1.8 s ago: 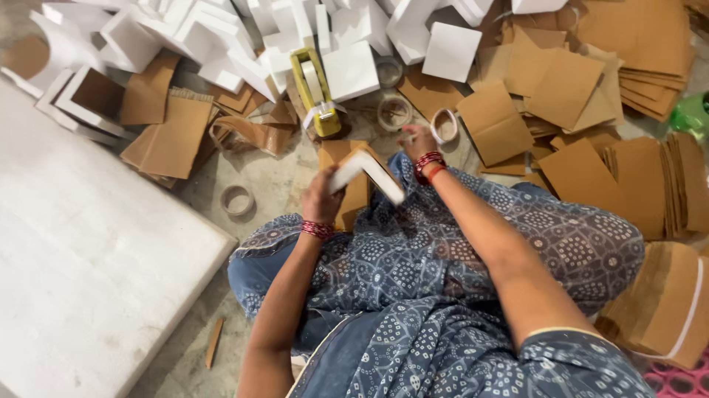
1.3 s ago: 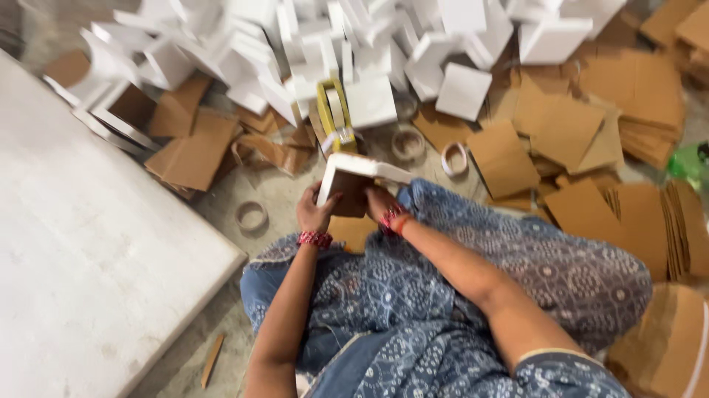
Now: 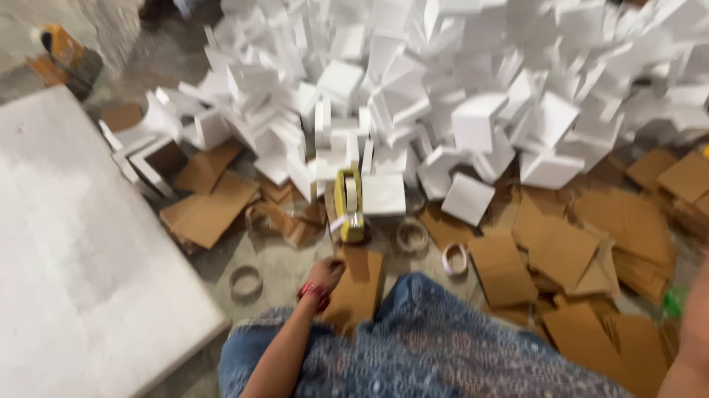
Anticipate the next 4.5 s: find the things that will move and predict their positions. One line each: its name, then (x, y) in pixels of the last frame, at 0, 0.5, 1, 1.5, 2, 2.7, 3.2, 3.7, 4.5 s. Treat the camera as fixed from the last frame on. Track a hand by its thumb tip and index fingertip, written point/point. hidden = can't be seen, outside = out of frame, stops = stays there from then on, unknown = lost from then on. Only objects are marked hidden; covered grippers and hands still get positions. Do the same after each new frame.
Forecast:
white foam corner piece: (383, 193) (383, 193) (383, 167) (436, 276) (426, 284) (425, 279) (427, 278) (429, 281) (431, 275)
brown cardboard sheet: (354, 290) (354, 290) (354, 290) (354, 290) (354, 290) (354, 290) (354, 290) (355, 280) (355, 270)
left hand: (345, 264)/(344, 259) (359, 268)/(353, 246) (361, 262)/(352, 240) (357, 256)/(351, 232) (366, 261)/(361, 234) (376, 271)/(378, 235) (373, 260)/(372, 235) (358, 250)/(355, 233) (340, 244)/(336, 233)
right hand: (526, 114)/(542, 83) (414, 203)/(407, 176) (395, 178)/(385, 169) (456, 264)/(453, 246) (446, 269)/(444, 248) (446, 265)/(447, 243) stops

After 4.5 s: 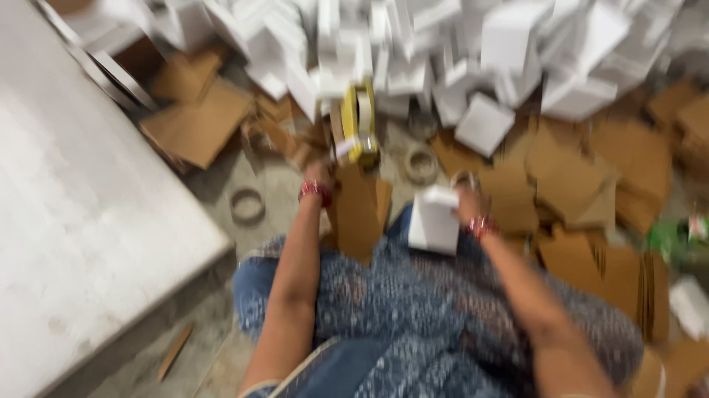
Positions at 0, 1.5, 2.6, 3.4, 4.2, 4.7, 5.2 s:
white foam corner piece: (434, 220) (360, 214) (379, 220) (375, 221) (367, 220) (361, 217) (378, 208)
brown cardboard sheet: (353, 210) (361, 178) hidden hidden hidden hidden hidden
creased brown cardboard sheet: (507, 199) (507, 199) (507, 194) (506, 203) (414, 200) (381, 226) (374, 230)
left hand: (338, 183)/(334, 171) (354, 191)/(358, 172) (361, 205)/(365, 191) (365, 205)/(364, 195) (362, 200)/(360, 191) (366, 202)/(374, 185) (385, 214)/(376, 191)
right hand: (450, 212)/(454, 191) (370, 188)/(364, 170) (484, 208)/(512, 183) (486, 212)/(519, 185) (419, 203)/(417, 192) (383, 215)/(379, 208) (383, 217)/(386, 209)

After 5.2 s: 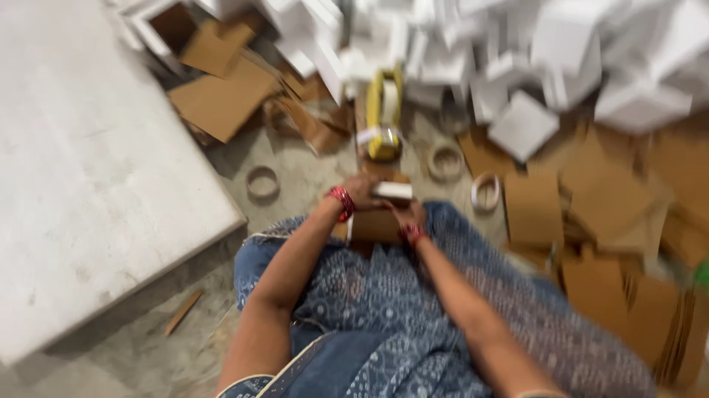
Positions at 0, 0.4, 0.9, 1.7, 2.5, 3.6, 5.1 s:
creased brown cardboard sheet: (374, 222) (386, 221) (399, 217) (386, 215) (393, 219) (373, 221) (370, 224)
left hand: (389, 206)/(383, 180) (378, 200)/(380, 188) (380, 198)/(383, 183) (368, 173)/(368, 181) (384, 195)/(386, 179) (363, 191)/(359, 168) (381, 189)/(388, 174)
right hand: (389, 208)/(395, 200) (383, 206)/(405, 201) (394, 201)/(397, 179) (394, 198)/(399, 181) (386, 201)/(389, 162) (396, 187)/(396, 172) (391, 200)/(395, 171)

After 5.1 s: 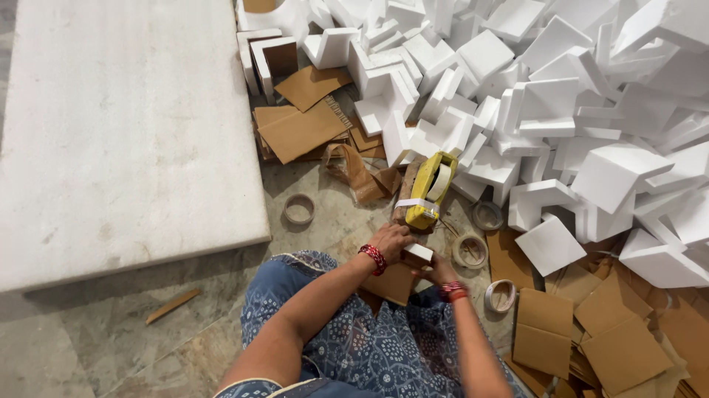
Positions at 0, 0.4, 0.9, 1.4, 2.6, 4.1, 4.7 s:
right hand: (408, 267)/(420, 242) (411, 253)/(417, 232) (423, 253)/(426, 229) (432, 207)/(433, 214) (421, 271)/(432, 271) (414, 245)/(412, 249) (423, 251)/(428, 231)

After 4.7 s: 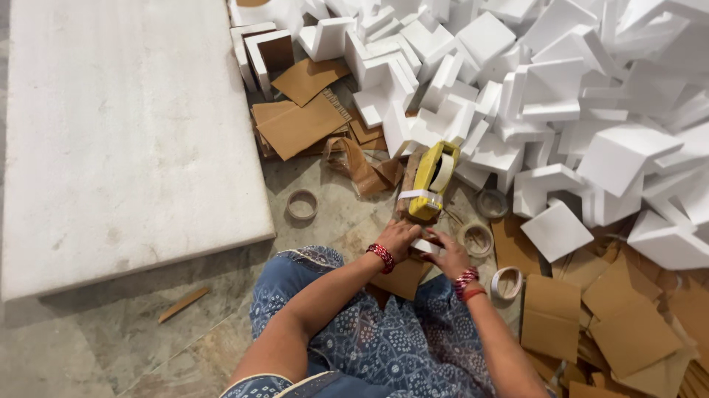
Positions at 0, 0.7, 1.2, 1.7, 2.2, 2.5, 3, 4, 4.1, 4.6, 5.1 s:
creased brown cardboard sheet: (403, 275) (402, 275) (413, 278) (409, 275) (408, 278) (408, 279) (406, 278) (408, 276) (407, 274) (416, 277) (417, 280)
right hand: (426, 252)/(431, 232) (418, 267)/(429, 246) (439, 201)/(440, 209) (441, 231)/(441, 236) (423, 262)/(424, 266) (417, 255)/(415, 252) (417, 254)/(414, 255) (419, 261)/(416, 259) (417, 255)/(417, 252) (439, 219)/(440, 223) (430, 216)/(427, 221)

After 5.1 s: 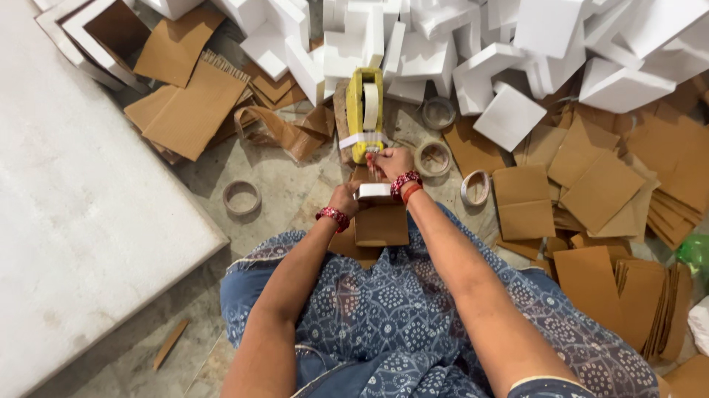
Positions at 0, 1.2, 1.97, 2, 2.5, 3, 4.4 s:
white foam corner piece: (377, 196) (394, 188) (365, 193) stops
creased brown cardboard sheet: (381, 222) (387, 216) (362, 220) stops
left hand: (370, 204)/(368, 187) (374, 201)/(368, 192) (341, 195)/(354, 180) (342, 195)/(356, 181) (349, 199)/(353, 181) (355, 193)/(361, 178) (354, 193)/(361, 179)
right hand: (370, 154)/(369, 160) (401, 199)/(417, 185) (416, 189)/(417, 177) (413, 184)/(413, 168) (364, 187)/(370, 167) (368, 137)/(373, 143) (376, 194)/(385, 192)

